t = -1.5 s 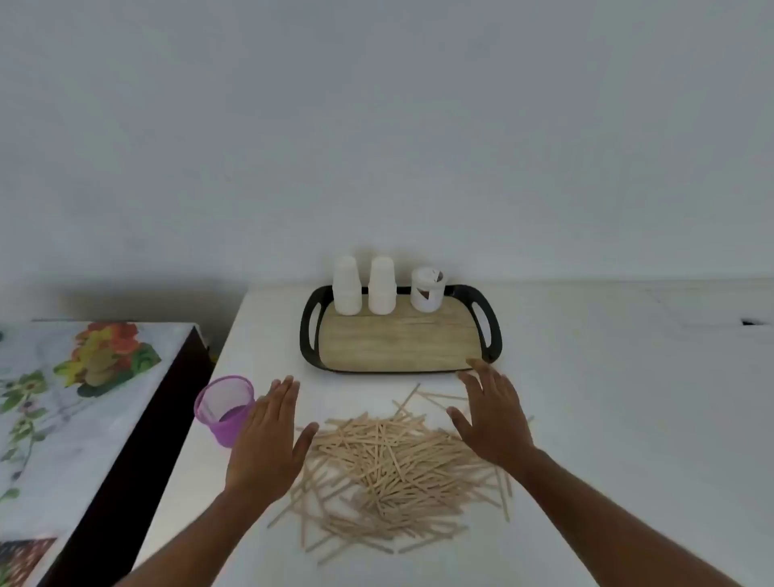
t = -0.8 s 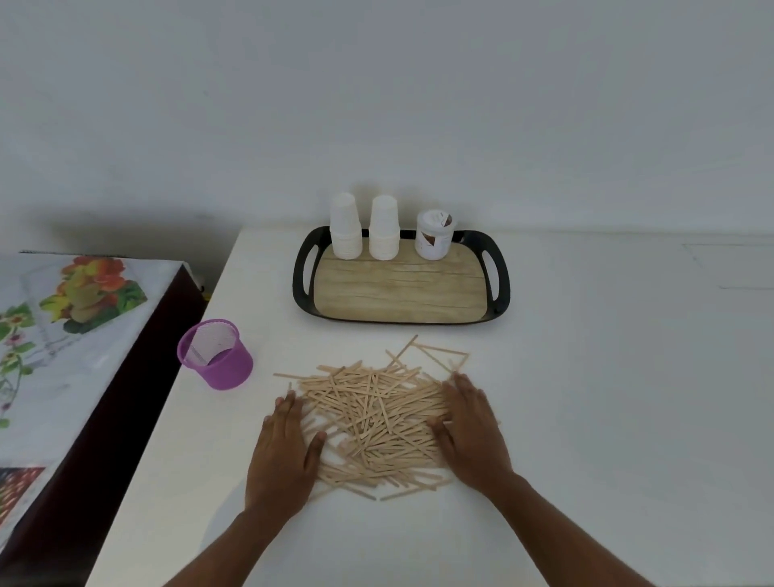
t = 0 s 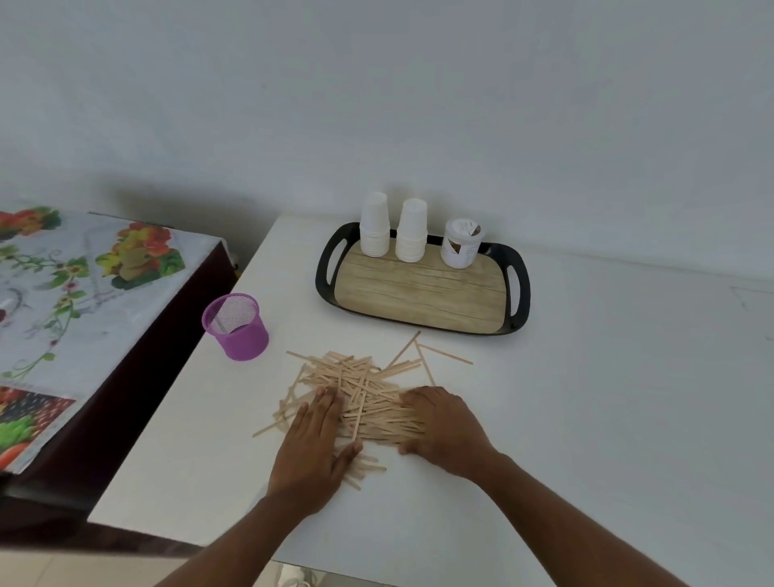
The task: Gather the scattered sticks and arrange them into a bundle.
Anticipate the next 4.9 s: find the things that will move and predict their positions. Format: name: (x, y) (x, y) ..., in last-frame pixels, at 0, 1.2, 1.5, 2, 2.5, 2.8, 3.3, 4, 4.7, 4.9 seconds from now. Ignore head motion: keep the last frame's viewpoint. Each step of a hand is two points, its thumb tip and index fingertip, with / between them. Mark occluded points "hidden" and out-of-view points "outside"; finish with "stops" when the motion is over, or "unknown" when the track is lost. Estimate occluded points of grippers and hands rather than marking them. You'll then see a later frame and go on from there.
bundle of wooden sticks: (373, 405) (391, 388) (400, 380) (395, 350) (370, 349) (372, 355) (377, 361) (399, 328) (409, 348) (406, 348)
left hand: (358, 439)/(341, 393) (352, 399)/(335, 360) (361, 391)/(351, 361) (410, 357)/(412, 357) (401, 351)/(398, 358) (385, 355)/(399, 363) (370, 345)/(374, 344) (418, 338)/(424, 333) (404, 358)/(415, 341) (437, 347)/(440, 347)
right hand: (395, 445)/(401, 391) (442, 397)/(426, 379) (447, 392)/(434, 378) (427, 379)/(417, 383) (388, 368)/(384, 362) (384, 360)/(394, 365) (434, 356)/(438, 357) (433, 345)/(401, 330) (439, 349)/(407, 333) (441, 353)/(407, 336)

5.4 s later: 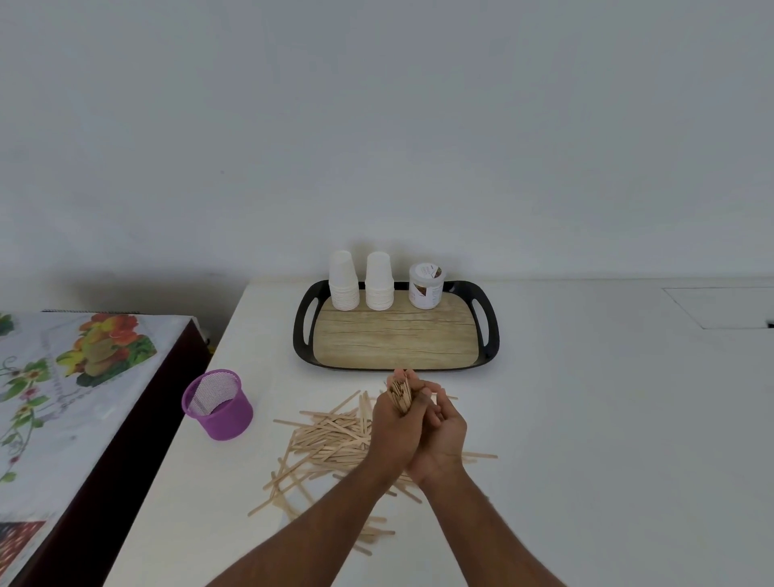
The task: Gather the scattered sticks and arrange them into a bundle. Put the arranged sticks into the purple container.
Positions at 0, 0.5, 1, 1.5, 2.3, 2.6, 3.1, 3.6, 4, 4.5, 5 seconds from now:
bundle of wooden sticks: (403, 396) (388, 400) (397, 404) (383, 412) (339, 430) (325, 430) (304, 413) (228, 369) (213, 401) (225, 398) (225, 398)
left hand: (428, 392)/(439, 408) (406, 384)/(406, 418) (403, 394)/(399, 424) (384, 412)/(374, 438) (334, 437)/(332, 451) (328, 426)/(314, 444) (295, 446)/(279, 425) (228, 474)/(226, 454) (227, 472)/(231, 453) (230, 472)/(232, 454) (251, 494)/(243, 448)
right hand: (432, 389)/(403, 376) (432, 362)/(412, 360) (376, 400)/(389, 343) (371, 414)/(388, 352) (331, 435)/(320, 427) (324, 428)/(316, 419) (324, 406)/(320, 394) (240, 360)/(234, 350) (211, 394)/(200, 380) (243, 360)/(243, 355) (303, 453)/(304, 425)

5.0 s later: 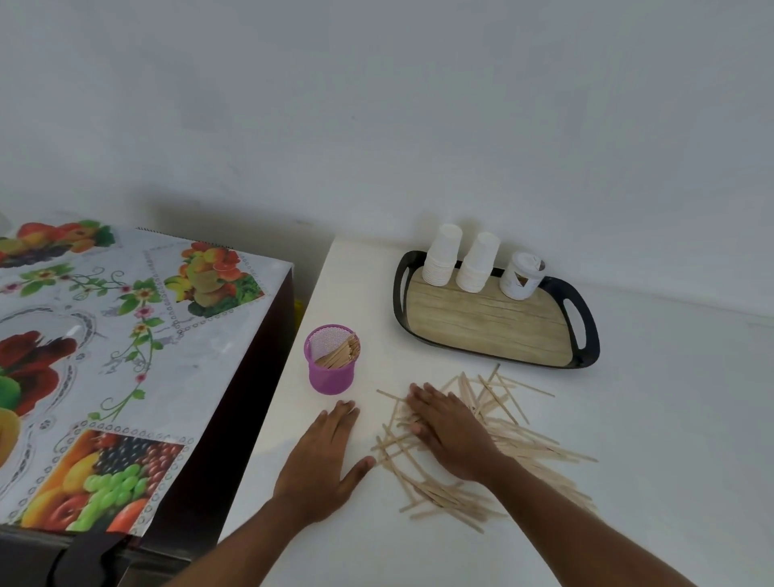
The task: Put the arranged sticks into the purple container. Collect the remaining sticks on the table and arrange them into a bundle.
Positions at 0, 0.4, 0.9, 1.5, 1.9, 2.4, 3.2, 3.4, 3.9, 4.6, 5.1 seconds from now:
bundle of wooden sticks: (453, 430) (445, 432) (455, 436) (456, 441) (460, 434) (464, 422) (479, 392) (489, 378) (472, 356) (442, 356) (439, 368)
left hand: (371, 454)/(355, 407) (415, 501)/(390, 412) (465, 499)/(432, 415) (461, 472)/(447, 419) (450, 445)/(450, 431) (447, 429)/(455, 417) (442, 395)/(438, 350) (474, 381)/(421, 350) (494, 359)/(501, 363) (440, 344)/(448, 346) (440, 348)/(447, 354)
right hand: (414, 423)/(409, 395) (476, 390)/(479, 369) (475, 441)/(475, 409) (466, 462)/(458, 424) (474, 444)/(459, 419) (488, 426)/(466, 402) (505, 406)/(495, 396) (499, 393)/(500, 392) (477, 381)/(474, 366) (497, 398)/(500, 389) (540, 361)/(540, 367)

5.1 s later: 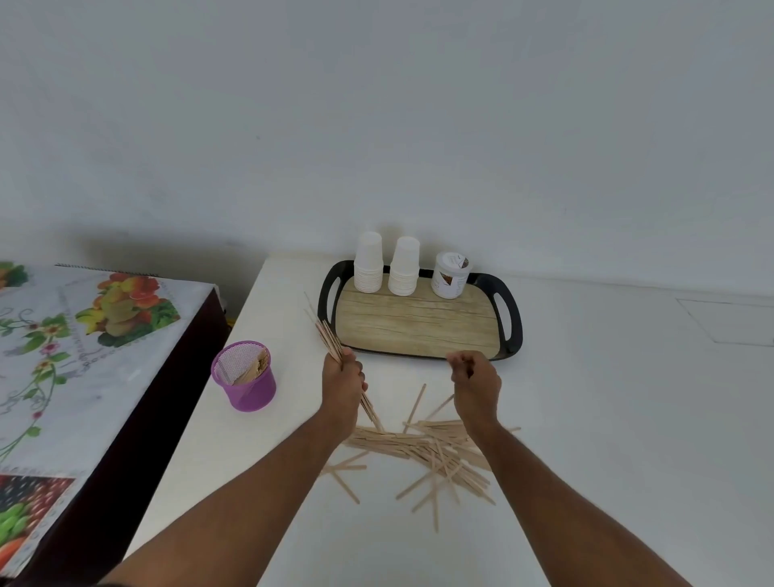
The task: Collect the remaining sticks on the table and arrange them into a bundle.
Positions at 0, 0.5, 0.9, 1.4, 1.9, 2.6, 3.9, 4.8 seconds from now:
bundle of wooden sticks: (346, 373) (386, 375) (368, 371) (393, 368) (380, 342) (418, 349) (398, 359) (380, 376)
left hand: (349, 353)/(354, 359) (415, 357)/(402, 378) (369, 349)/(378, 361) (401, 354)/(414, 365) (393, 335)/(396, 347) (441, 351)/(437, 339) (414, 350)/(422, 371) (376, 343)/(409, 375)
right hand: (450, 356)/(450, 361) (434, 363)/(432, 355) (429, 342)/(420, 357) (447, 306)/(420, 306) (451, 346)/(423, 352) (435, 351)/(410, 338) (429, 354)/(416, 347) (392, 364)/(406, 352)

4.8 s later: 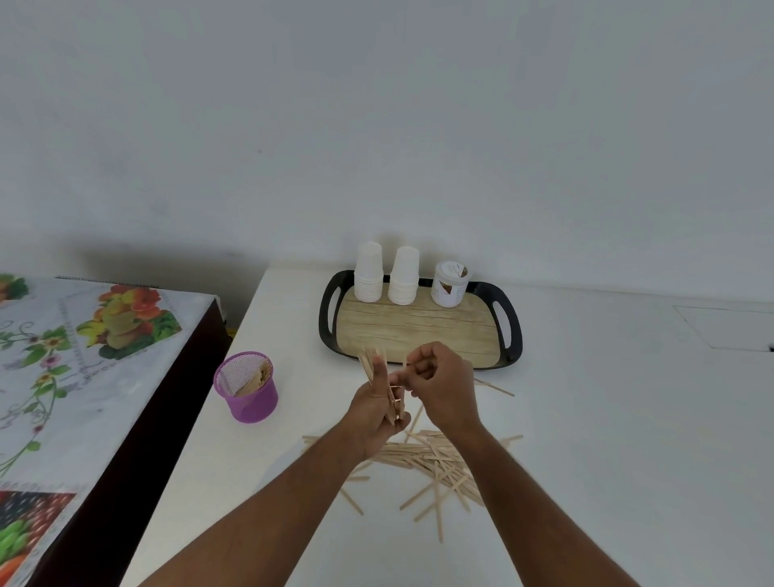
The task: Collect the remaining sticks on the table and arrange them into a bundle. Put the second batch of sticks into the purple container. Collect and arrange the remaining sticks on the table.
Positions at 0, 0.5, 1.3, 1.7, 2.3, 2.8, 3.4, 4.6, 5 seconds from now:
bundle of wooden sticks: (382, 386) (380, 390) (376, 380) (325, 379) (286, 378) (250, 368) (255, 378) stops
bundle of wooden sticks: (417, 455) (417, 455) (417, 455) (417, 455) (417, 455) (417, 455) (417, 455) (398, 452) (414, 449)
left hand: (379, 353)/(411, 384) (393, 366)/(394, 394) (379, 347)/(389, 384) (330, 356)/(341, 382) (293, 368)/(296, 369) (253, 459)/(247, 447) (263, 470)/(255, 446) (352, 476)/(339, 427) (381, 478)/(370, 429)
right hand: (395, 374)/(408, 362) (424, 371)/(417, 379) (390, 387)/(367, 381) (349, 400)/(342, 390) (309, 393)/(308, 386) (251, 352)/(247, 344) (251, 369)/(252, 358) (434, 441)/(440, 415) (427, 428)/(431, 397)

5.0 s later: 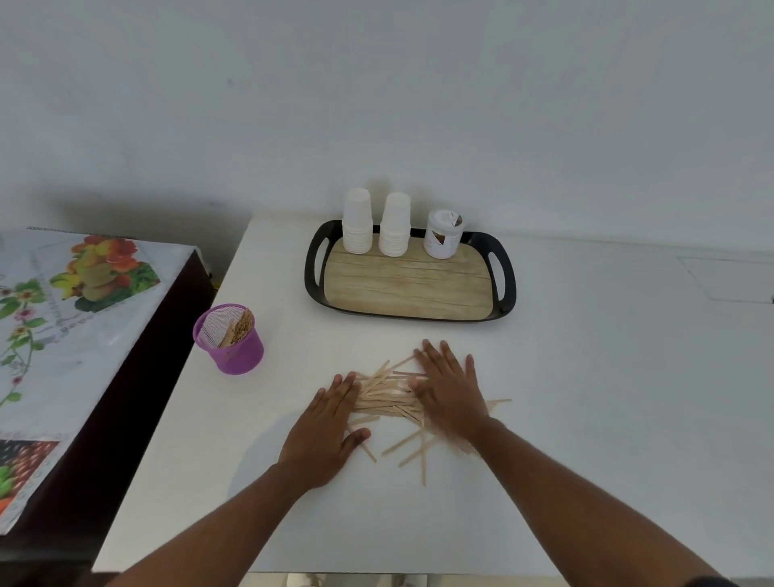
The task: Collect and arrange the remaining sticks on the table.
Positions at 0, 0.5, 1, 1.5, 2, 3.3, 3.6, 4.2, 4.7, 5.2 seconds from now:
bundle of wooden sticks: (391, 399) (400, 411) (383, 393) (389, 411) (399, 423) (400, 405) (401, 401) (400, 393) (396, 389) (395, 381)
left hand: (366, 426)/(356, 380) (354, 442)/(330, 380) (368, 430)/(350, 369) (392, 446)/(371, 370) (396, 477)/(377, 374) (378, 419)/(376, 383) (377, 406)/(372, 386) (343, 398)/(352, 399) (338, 402)/(342, 396) (328, 404)/(340, 395)
right hand: (414, 379)/(419, 349) (469, 417)/(495, 397) (381, 414)/(403, 368) (389, 378)/(392, 348) (400, 483)/(387, 371) (405, 421)/(400, 383) (410, 411)/(404, 382) (430, 392)/(426, 384) (438, 391)/(425, 378) (437, 391)/(426, 383)

